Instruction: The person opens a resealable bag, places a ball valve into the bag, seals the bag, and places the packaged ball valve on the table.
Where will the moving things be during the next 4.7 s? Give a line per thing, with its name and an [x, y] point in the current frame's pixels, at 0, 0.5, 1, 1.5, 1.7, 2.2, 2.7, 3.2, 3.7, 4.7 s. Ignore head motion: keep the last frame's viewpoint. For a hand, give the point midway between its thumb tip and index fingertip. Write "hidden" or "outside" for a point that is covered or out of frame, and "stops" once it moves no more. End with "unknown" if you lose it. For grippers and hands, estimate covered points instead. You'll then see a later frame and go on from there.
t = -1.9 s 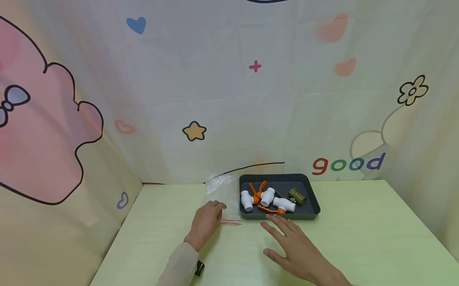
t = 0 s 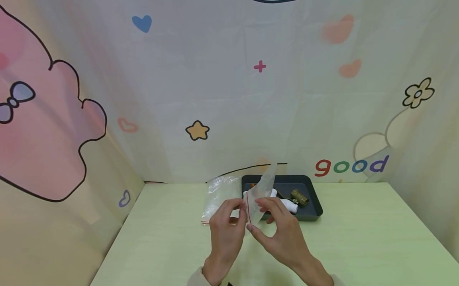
clear resealable plastic bag: [260, 197] [252, 198] [255, 200] [257, 197] [257, 199] [252, 222] [245, 234] [242, 237] stops
left hand: [247, 201] [255, 207] [244, 208] [235, 207] [236, 208] [239, 211] [235, 214] [234, 214] [237, 215] [237, 217]
right hand: [252, 209] [263, 207] [272, 208] [278, 209] [277, 210] [266, 218] [260, 220] [268, 203] [260, 200] [262, 204]

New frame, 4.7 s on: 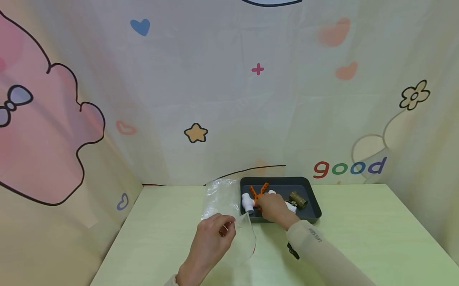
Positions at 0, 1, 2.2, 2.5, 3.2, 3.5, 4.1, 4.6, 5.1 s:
clear resealable plastic bag: [240, 240] [240, 240] [243, 235] [243, 234] [245, 236] [246, 237] [247, 238] stops
white ball valve with orange handle: [287, 207] [284, 206] [284, 193] [276, 201] [257, 217] [254, 219] [251, 224] [249, 234] [246, 240]
left hand: [236, 219] [236, 219] [238, 211] [238, 210] [240, 210] [240, 209] [244, 208] stops
right hand: [261, 206] [273, 196] [290, 186] [286, 198] [266, 214] [261, 215] [253, 218] [247, 221] [247, 224]

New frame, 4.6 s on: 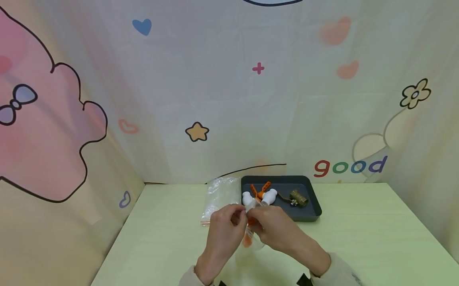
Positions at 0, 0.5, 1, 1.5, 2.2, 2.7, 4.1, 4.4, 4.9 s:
white ball valve with orange handle: [249, 231] [247, 237] [246, 241] [238, 239] [242, 240] [251, 243] [260, 245] stops
left hand: [246, 208] [246, 208] [241, 204] [234, 199] [234, 199] [236, 201] [257, 204] [259, 208] [258, 209]
right hand: [248, 219] [248, 222] [248, 220] [257, 233] [254, 227] [258, 220] [262, 208] stops

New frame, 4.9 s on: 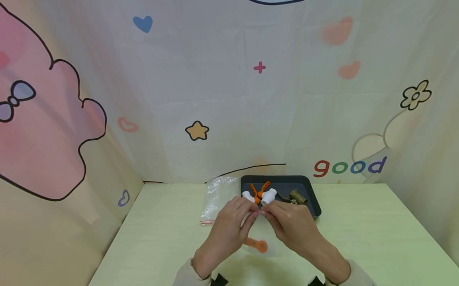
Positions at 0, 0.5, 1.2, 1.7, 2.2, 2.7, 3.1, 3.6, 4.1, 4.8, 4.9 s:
white ball valve with orange handle: [260, 246] [260, 246] [261, 247] [261, 247] [262, 246] [263, 244] [265, 245] [265, 244] [266, 243] stops
left hand: [258, 209] [256, 210] [252, 211] [250, 212] [247, 215] [245, 214] [242, 214] [240, 214] [240, 214] [234, 216] [233, 216]
right hand: [262, 210] [264, 209] [265, 209] [266, 209] [267, 209] [268, 206] [271, 206] [272, 207] [274, 205] stops

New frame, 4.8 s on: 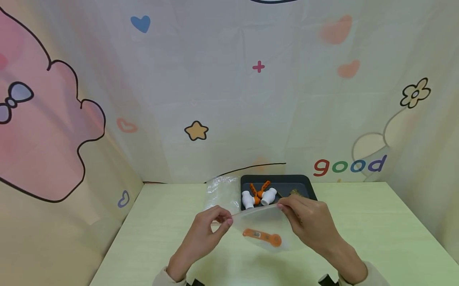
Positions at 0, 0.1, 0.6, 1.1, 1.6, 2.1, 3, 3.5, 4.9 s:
clear resealable plastic bag: [263, 228] [262, 228] [262, 229] [263, 231] [262, 231] [263, 232] [261, 233] [260, 236] [260, 237]
white ball valve with orange handle: [268, 241] [269, 241] [268, 243] [268, 246] [267, 244] [269, 246] [266, 247] [264, 250] [264, 251]
left hand: [234, 216] [233, 216] [234, 217] [236, 217] [239, 217] [242, 217] [245, 216] [246, 216] [251, 216]

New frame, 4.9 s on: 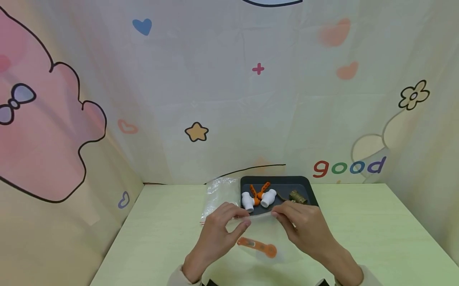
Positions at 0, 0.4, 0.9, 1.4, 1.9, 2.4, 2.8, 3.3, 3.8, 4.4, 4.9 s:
clear resealable plastic bag: [260, 238] [263, 233] [265, 233] [261, 240] [260, 256] [259, 256] [262, 248] [263, 239] stops
white ball valve with orange handle: [263, 252] [269, 246] [272, 247] [261, 253] [256, 267] [256, 269] [260, 263] [263, 254] [263, 250] stops
left hand: [250, 216] [242, 216] [234, 219] [233, 220] [233, 235] [235, 226] [238, 217] [240, 208] [240, 210] [227, 209] [223, 210]
right hand: [270, 210] [274, 208] [280, 207] [288, 216] [289, 233] [284, 225] [282, 211] [278, 203] [279, 205] [282, 206] [272, 216]

